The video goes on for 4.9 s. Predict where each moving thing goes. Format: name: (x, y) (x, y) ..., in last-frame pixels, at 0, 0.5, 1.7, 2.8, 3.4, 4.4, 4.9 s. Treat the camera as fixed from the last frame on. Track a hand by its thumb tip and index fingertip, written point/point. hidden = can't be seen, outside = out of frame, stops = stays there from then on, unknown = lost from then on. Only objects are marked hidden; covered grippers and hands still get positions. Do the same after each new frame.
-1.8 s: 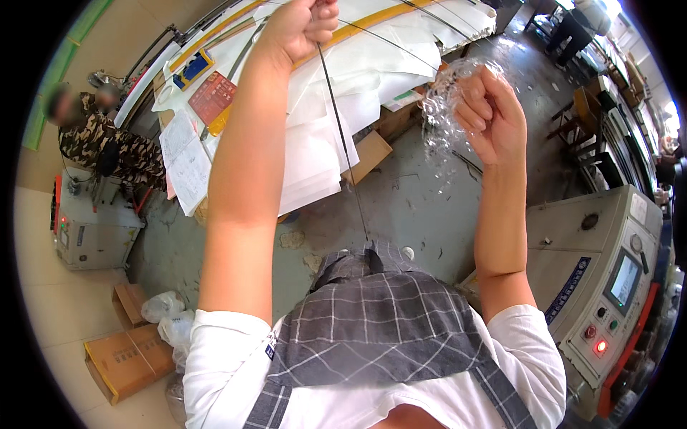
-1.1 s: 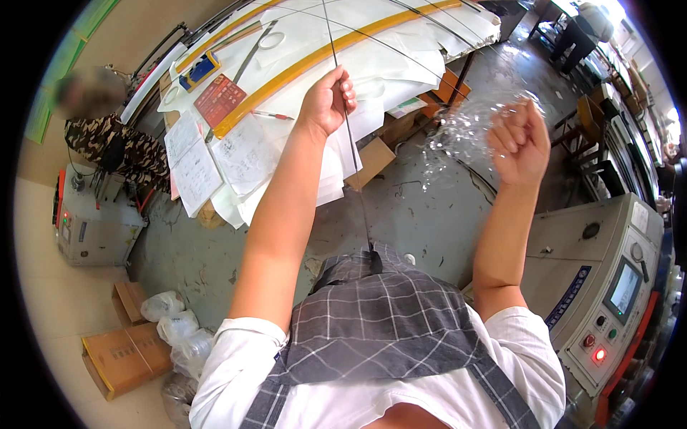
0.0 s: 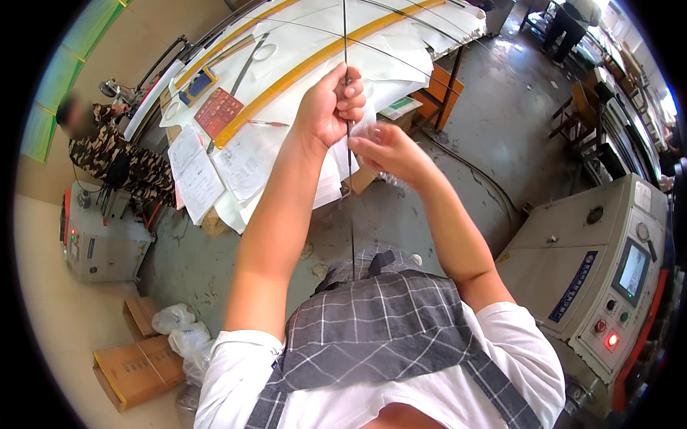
thin black rod: (347, 86) (328, 97) (346, 91) (351, 101) (340, 113) (316, 93) (346, 83)
crumpled clear plastic film: (389, 169) (439, 210) (421, 136) (419, 189) (419, 225) (472, 207) (428, 214)
left hand: (343, 64)/(353, 75) (324, 90)/(336, 100) (344, 81)/(352, 92) (354, 91)/(365, 102) (343, 114)/(354, 121) (326, 95)/(334, 102) (370, 97)/(378, 98)
right hand: (357, 139)/(360, 139) (478, 200)/(487, 220) (388, 142)/(385, 127) (437, 144)/(419, 129) (450, 238)/(446, 251) (481, 185)/(471, 194) (446, 205)/(458, 211)

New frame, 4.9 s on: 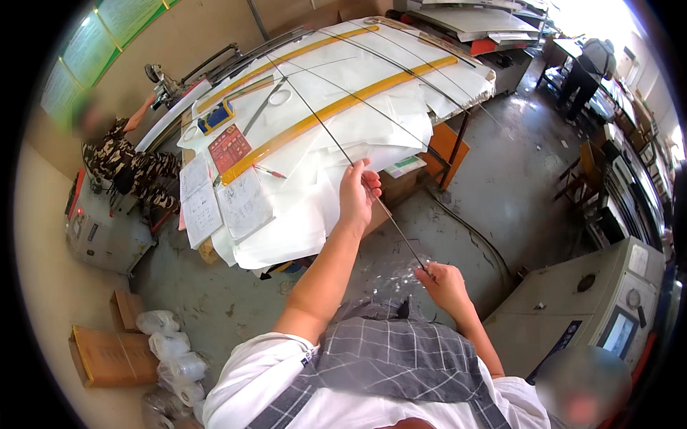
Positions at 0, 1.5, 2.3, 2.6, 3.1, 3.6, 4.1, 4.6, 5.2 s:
thin black rod: (338, 147) (367, 117) (362, 115) (353, 123) (345, 121) (334, 117) stops
thin black rod: (371, 107) (378, 104) (373, 111) (362, 118) (353, 119) (343, 117) stops
thin black rod: (455, 85) (455, 85) (455, 85) (455, 85) (455, 85) (455, 85) (455, 85) (476, 58) (576, 82)
crumpled clear plastic film: (399, 279) (442, 184) (444, 211) (433, 220) (421, 220) (434, 218) (503, 190) (493, 128) (573, 154)
left hand: (359, 163)/(368, 163) (390, 142)/(387, 142) (386, 160)/(393, 159) (377, 164)/(385, 163) (370, 166)/(377, 166) (369, 164)/(374, 164) (344, 178)/(345, 182) (452, 137)/(452, 138) (492, 81)/(495, 73)
right hand: (418, 273)/(430, 279) (436, 184)/(434, 195) (427, 201)/(431, 213) (415, 208)/(418, 220) (405, 207)/(407, 219) (429, 193)/(426, 207) (516, 166)/(511, 172) (488, 115)/(487, 123) (592, 151)/(593, 162)

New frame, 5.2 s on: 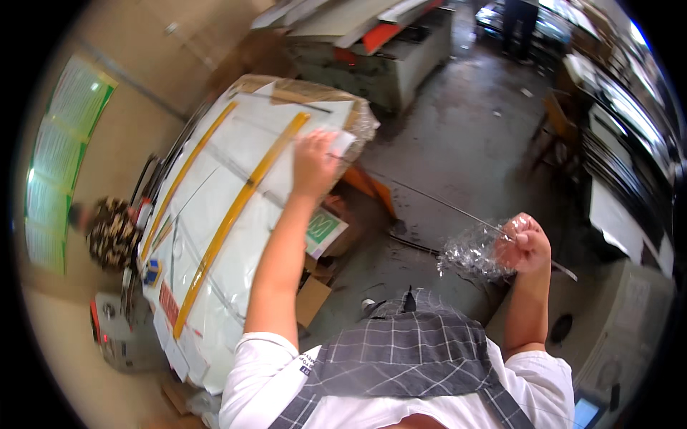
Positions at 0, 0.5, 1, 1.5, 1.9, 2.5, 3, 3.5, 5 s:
thin black rod: (397, 182) (327, 233) (309, 316) (292, 362) hidden hidden hidden hidden (279, 382)
crumpled clear plastic film: (474, 252) (505, 251) (324, 274) (264, 353) (281, 362) (265, 379) (256, 387) stops
left hand: (334, 151)/(333, 135) (236, 214)/(222, 225) (284, 401)/(281, 399) (318, 370)/(315, 360) (311, 359)/(309, 355) (303, 372)/(301, 369) (280, 386)/(276, 386) (276, 389)/(274, 390) (281, 389)/(279, 385)
right hand: (517, 236)/(527, 243) (551, 212)/(542, 225) (318, 255)/(313, 263) (259, 366)/(269, 365) (279, 373)/(284, 367) (271, 388)/(267, 386) (261, 394)/(259, 394) stops

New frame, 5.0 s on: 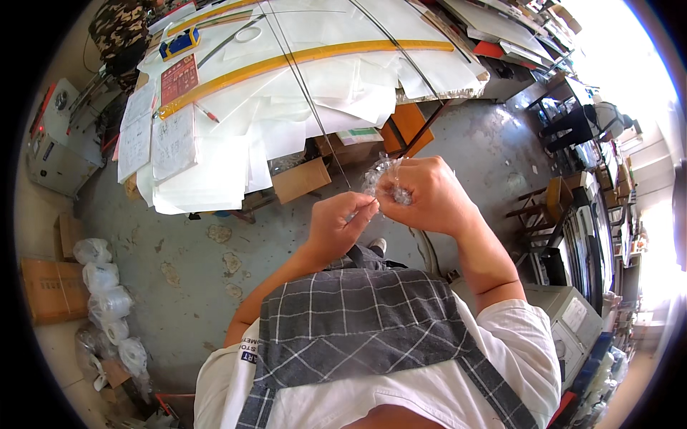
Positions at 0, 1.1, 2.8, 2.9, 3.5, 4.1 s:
crumpled clear plastic film: (384, 178) (371, 183) (457, 178) (462, 178) (571, 172) (424, 177)
left hand: (374, 207)/(370, 203) (368, 202)/(365, 204) (335, 245)/(317, 243) (333, 245)/(316, 244) (354, 227)/(338, 231) (391, 204)/(389, 213)
right hand: (389, 195)/(387, 189) (390, 191)/(392, 187) (533, 159)/(526, 161) (548, 162)/(542, 164) (630, 174)/(631, 174) (396, 206)/(390, 182)

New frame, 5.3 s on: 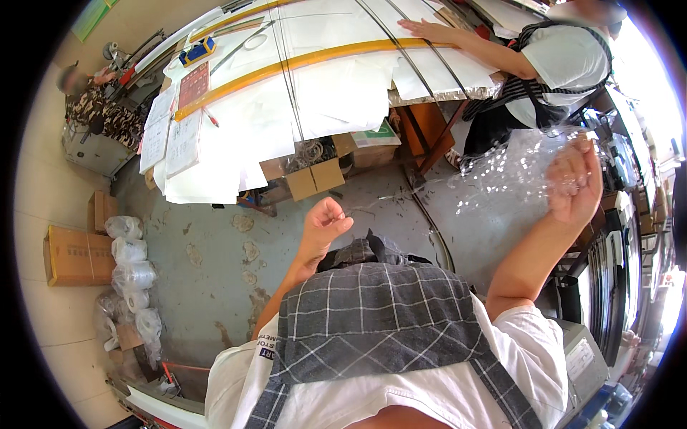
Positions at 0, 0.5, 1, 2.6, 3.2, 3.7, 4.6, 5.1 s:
thin black rod: hidden hidden hidden hidden (313, 181) (327, 151) (360, 90) (339, 96)
crumpled clear plastic film: (515, 172) (593, 151) hidden (469, 221) (614, 163) (638, 174) (427, 183) (390, 198)
left hand: (348, 222)/(336, 219) (334, 215)/(321, 216) (341, 213)/(330, 213) (331, 206)/(330, 214) (324, 205)/(320, 204) (341, 209)/(339, 214) (388, 161)/(376, 185) (375, 154)/(371, 180)
right hand: (592, 145)/(585, 147) (662, 157)/(661, 141) unknown

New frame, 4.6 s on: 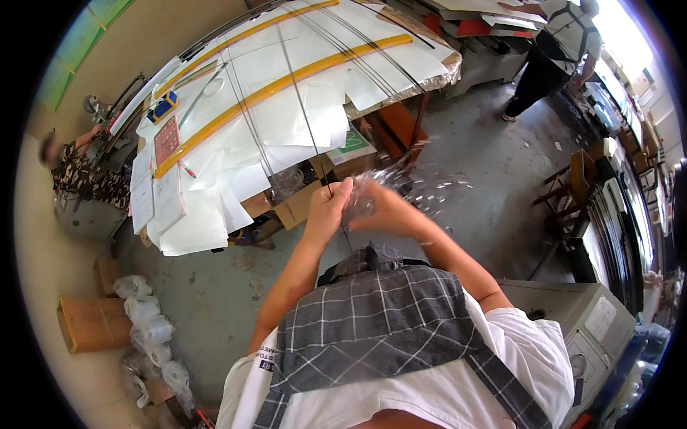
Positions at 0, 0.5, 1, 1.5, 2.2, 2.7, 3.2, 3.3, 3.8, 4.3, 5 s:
thin black rod: (306, 120) (288, 131) (324, 113) (244, 154) (259, 152) (211, 162) (245, 149) (246, 158) (281, 152) (249, 180) (299, 181)
crumpled clear plastic film: (392, 191) (358, 214) (362, 204) (409, 145) (586, 85) (552, 113) (306, 207) (323, 235) (339, 210) (407, 167) (479, 159)
left hand: (348, 180)/(343, 205) (335, 177)/(337, 202) (336, 190)/(328, 207) (313, 208)/(306, 210) (294, 225)/(285, 228) (246, 214)/(260, 187) (267, 197)/(291, 178) (268, 200)/(292, 183) (278, 224)/(292, 181) (248, 244)/(264, 215) (288, 213)/(301, 207)
right hand: (353, 225)/(356, 187) (340, 202)/(342, 197) (369, 173)/(374, 184) (457, 104)/(455, 111) (634, 78)/(634, 76) (571, 91)/(568, 87) (281, 217)/(278, 189) (288, 215)/(289, 203) (341, 149)/(342, 168) (456, 117)/(453, 125) (498, 141)/(488, 134)

